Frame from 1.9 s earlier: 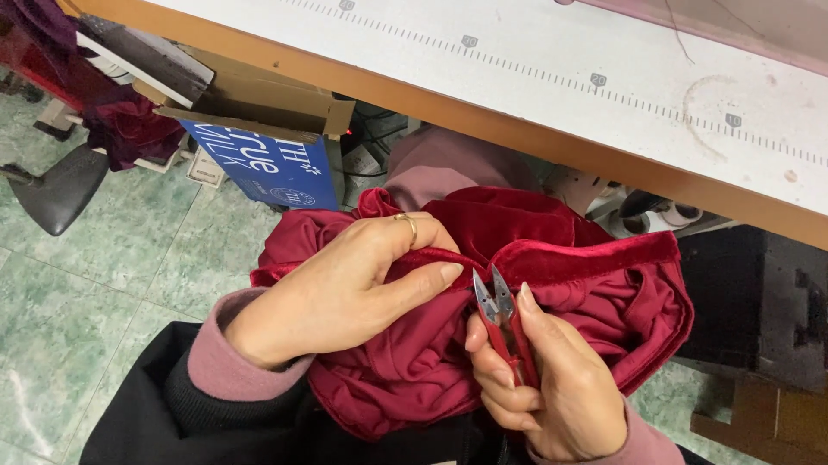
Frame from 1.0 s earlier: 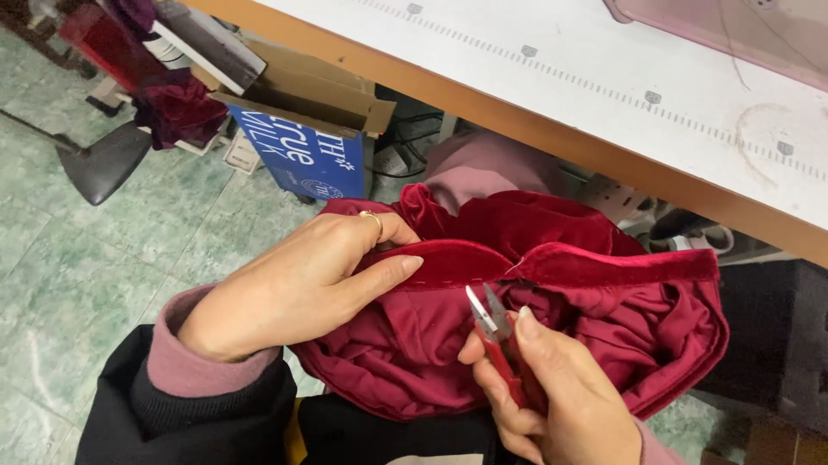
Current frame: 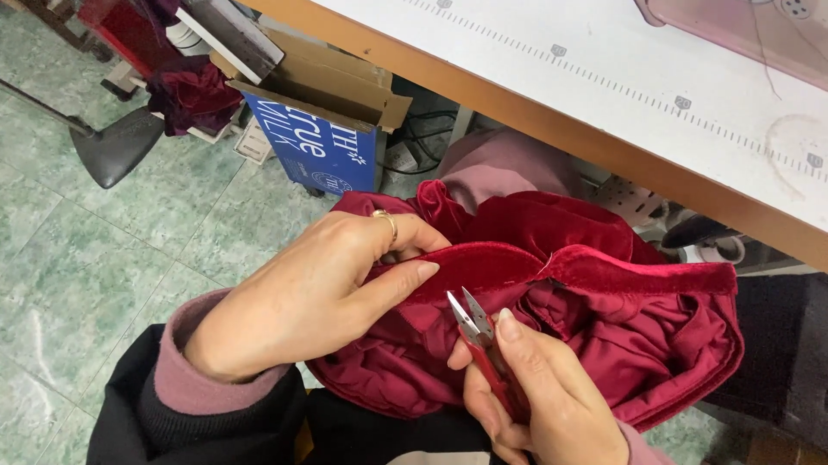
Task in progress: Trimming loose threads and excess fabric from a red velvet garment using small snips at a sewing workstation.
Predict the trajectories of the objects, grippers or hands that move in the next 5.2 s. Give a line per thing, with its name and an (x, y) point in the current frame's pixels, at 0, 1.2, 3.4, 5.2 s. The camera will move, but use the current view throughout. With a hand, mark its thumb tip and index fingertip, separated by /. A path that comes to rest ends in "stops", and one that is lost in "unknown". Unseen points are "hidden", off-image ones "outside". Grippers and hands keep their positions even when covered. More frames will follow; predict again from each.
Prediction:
red velvet garment: (524, 300) (510, 317) hidden (527, 283)
small red thread snips: (485, 346) (620, 269) outside outside
right hand: (500, 316)/(447, 364) (560, 281)/(556, 257) outside outside

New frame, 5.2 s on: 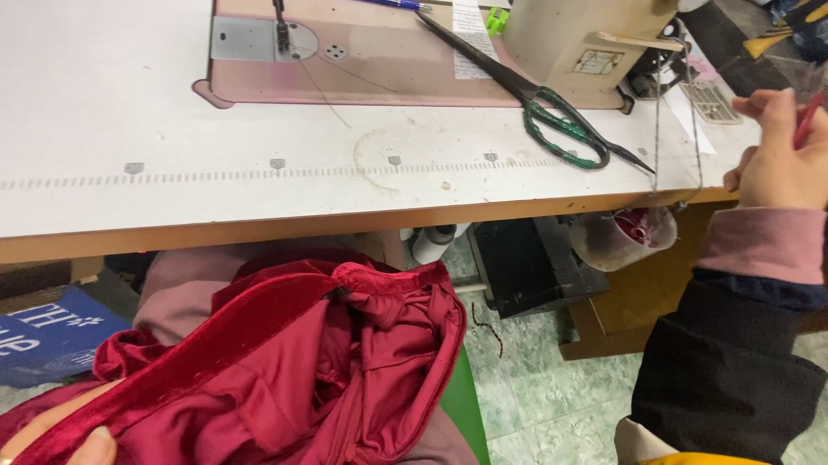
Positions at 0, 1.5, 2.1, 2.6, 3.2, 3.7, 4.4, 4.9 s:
red velvet garment: (278, 375) (179, 415) (183, 406) (188, 415) (194, 444) (186, 449) (216, 434) (206, 443)
small red thread snips: (809, 116) (240, 453) (251, 439) (241, 444) (303, 408) (304, 400) (347, 326) (287, 347)
left hand: (111, 419)/(117, 385) outside/(133, 430) outside/(127, 421) (59, 462)/(125, 452) outside/(129, 420) outside/(122, 422) (81, 447)/(133, 415) (85, 449)/(135, 421)
right hand: (777, 93)/(752, 108) (244, 417)/outside (260, 401)/outside (244, 423)/outside (316, 396)/(290, 405) (310, 366)/(279, 425) (332, 337)/(323, 383) (248, 361)/(259, 360)

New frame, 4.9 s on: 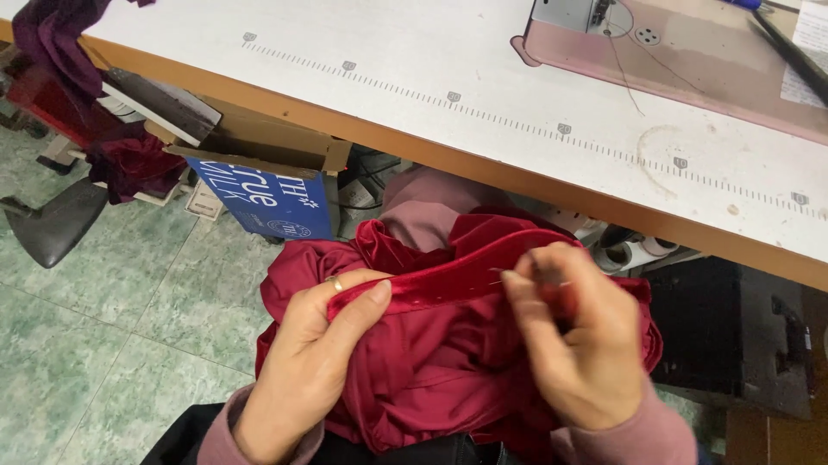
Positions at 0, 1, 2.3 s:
red velvet garment: (453, 329) (445, 309) (414, 292)
small red thread snips: (554, 287) (418, 342) (422, 333)
left hand: (384, 288)/(407, 286) (329, 284)/(343, 311) (350, 305)/(348, 332)
right hand: (514, 282)/(522, 286) (432, 318)/(390, 366) (389, 323)/(390, 328)

